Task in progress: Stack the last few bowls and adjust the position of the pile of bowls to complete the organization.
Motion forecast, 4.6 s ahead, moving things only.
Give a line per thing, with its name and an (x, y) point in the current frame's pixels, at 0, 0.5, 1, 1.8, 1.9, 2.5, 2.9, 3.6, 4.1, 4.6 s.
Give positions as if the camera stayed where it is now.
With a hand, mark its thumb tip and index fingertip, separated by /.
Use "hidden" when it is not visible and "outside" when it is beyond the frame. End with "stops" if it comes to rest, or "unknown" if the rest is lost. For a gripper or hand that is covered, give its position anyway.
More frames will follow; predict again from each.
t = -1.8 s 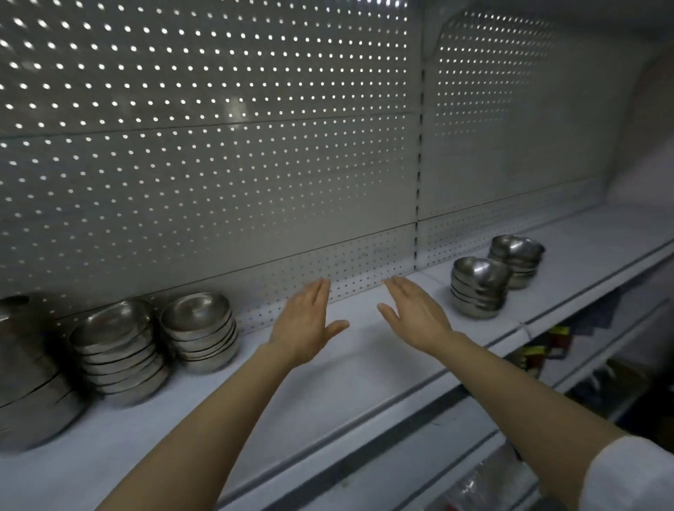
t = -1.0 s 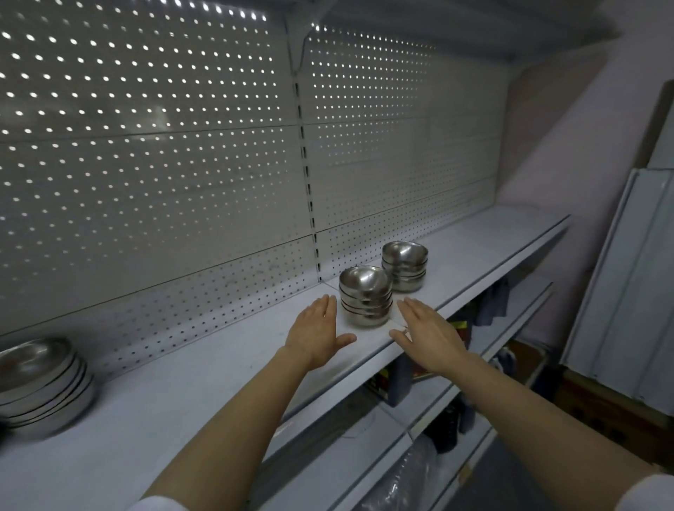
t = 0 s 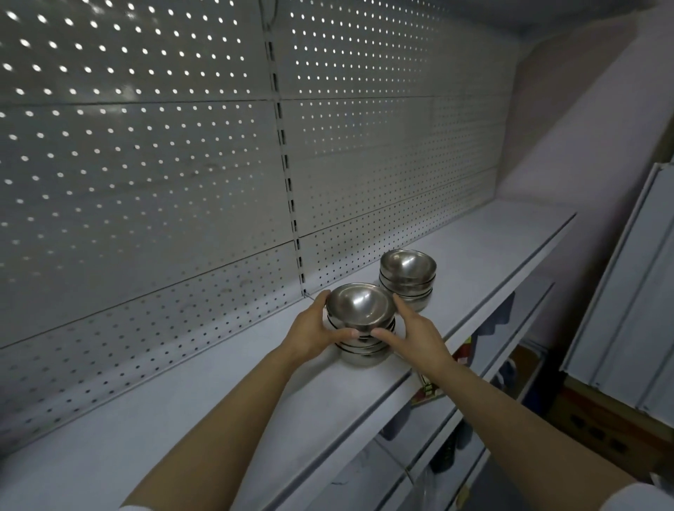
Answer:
single small steel bowl: (360, 308) (269, 323) outside outside outside outside outside stops
left hand: (360, 331)/(337, 292) (273, 353)/(235, 306) outside outside outside outside outside (42, 466)/outside (319, 390)/(271, 305) (404, 332)/(365, 266)
right hand: (371, 327)/(383, 285) (284, 347)/(292, 294) outside/(7, 375) outside outside outside outside (104, 426)/(133, 349) (352, 384)/(361, 314) (458, 341)/(469, 286)

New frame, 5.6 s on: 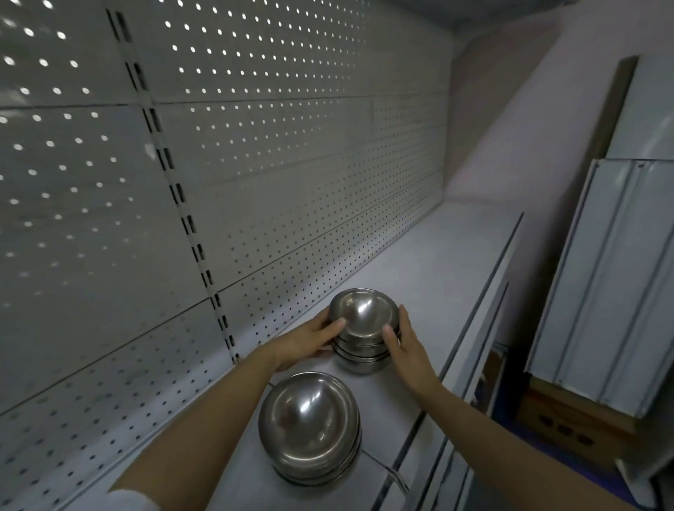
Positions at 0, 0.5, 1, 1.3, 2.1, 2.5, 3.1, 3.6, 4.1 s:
stack of four steel bowls: (363, 330) (338, 308) (292, 310) (227, 366) outside outside outside outside outside
left hand: (348, 321)/(345, 305) (320, 309)/(320, 289) (269, 311)/(259, 277) (192, 366)/(180, 322) outside outside outside outside outside
right hand: (382, 324)/(399, 302) (344, 325)/(360, 283) (302, 323)/(313, 271) (246, 374)/(254, 303) outside outside outside outside outside

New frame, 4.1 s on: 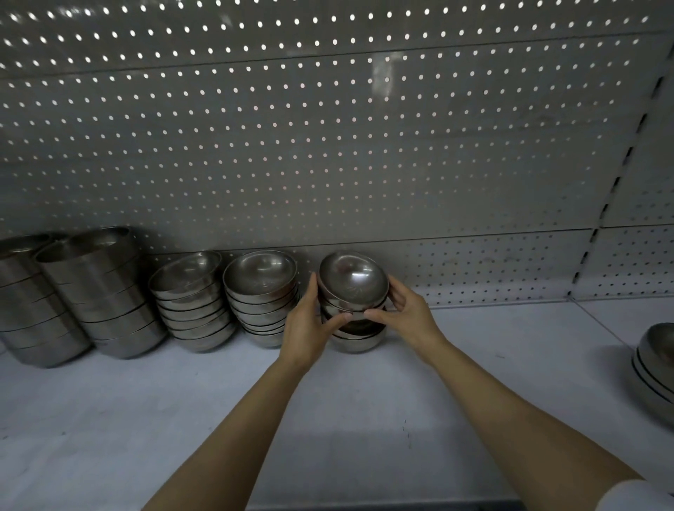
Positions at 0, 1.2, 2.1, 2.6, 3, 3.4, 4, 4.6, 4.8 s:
short stack of steel bowls: (657, 371) (657, 371) (657, 371) (657, 371) (657, 371) (657, 371) (666, 371) (645, 366) (643, 366)
left hand: (351, 312)/(320, 266) (330, 300)/(315, 289) (337, 299)/(309, 281) (336, 302)/(309, 281) (345, 315)/(324, 293) (453, 325)/(428, 264) outside/(627, 327) outside/(673, 347) outside/(668, 341)
right hand: (363, 315)/(377, 272) (378, 297)/(391, 280) (348, 301)/(373, 273) (351, 303)/(372, 274) (393, 306)/(408, 278) (514, 323)/(533, 276) outside outside outside

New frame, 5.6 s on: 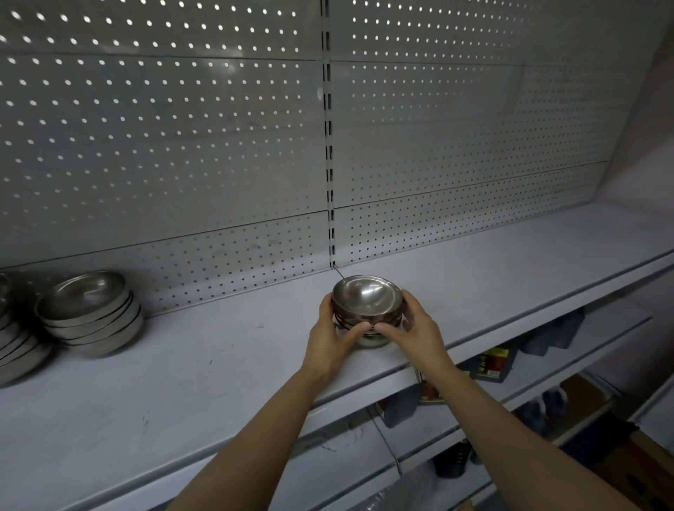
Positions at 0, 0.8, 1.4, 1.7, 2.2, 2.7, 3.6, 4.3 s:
short stack of steel bowls: (368, 309) (343, 294) (176, 275) (120, 269) (112, 273) (121, 278) (124, 279) (125, 275)
left hand: (370, 323)/(342, 289) (336, 303)/(310, 274) (124, 289)/(100, 261) (39, 276)/(24, 251) (24, 271)/outside (48, 275)/(10, 261) (46, 269)/(30, 262) (47, 278)/(28, 262)
right hand: (374, 325)/(387, 291) (355, 319)/(367, 277) (152, 304)/(163, 252) (76, 292)/(80, 242) (64, 287)/(78, 250) (81, 287)/(96, 251) (69, 278)/(86, 248) (70, 271)/(86, 245)

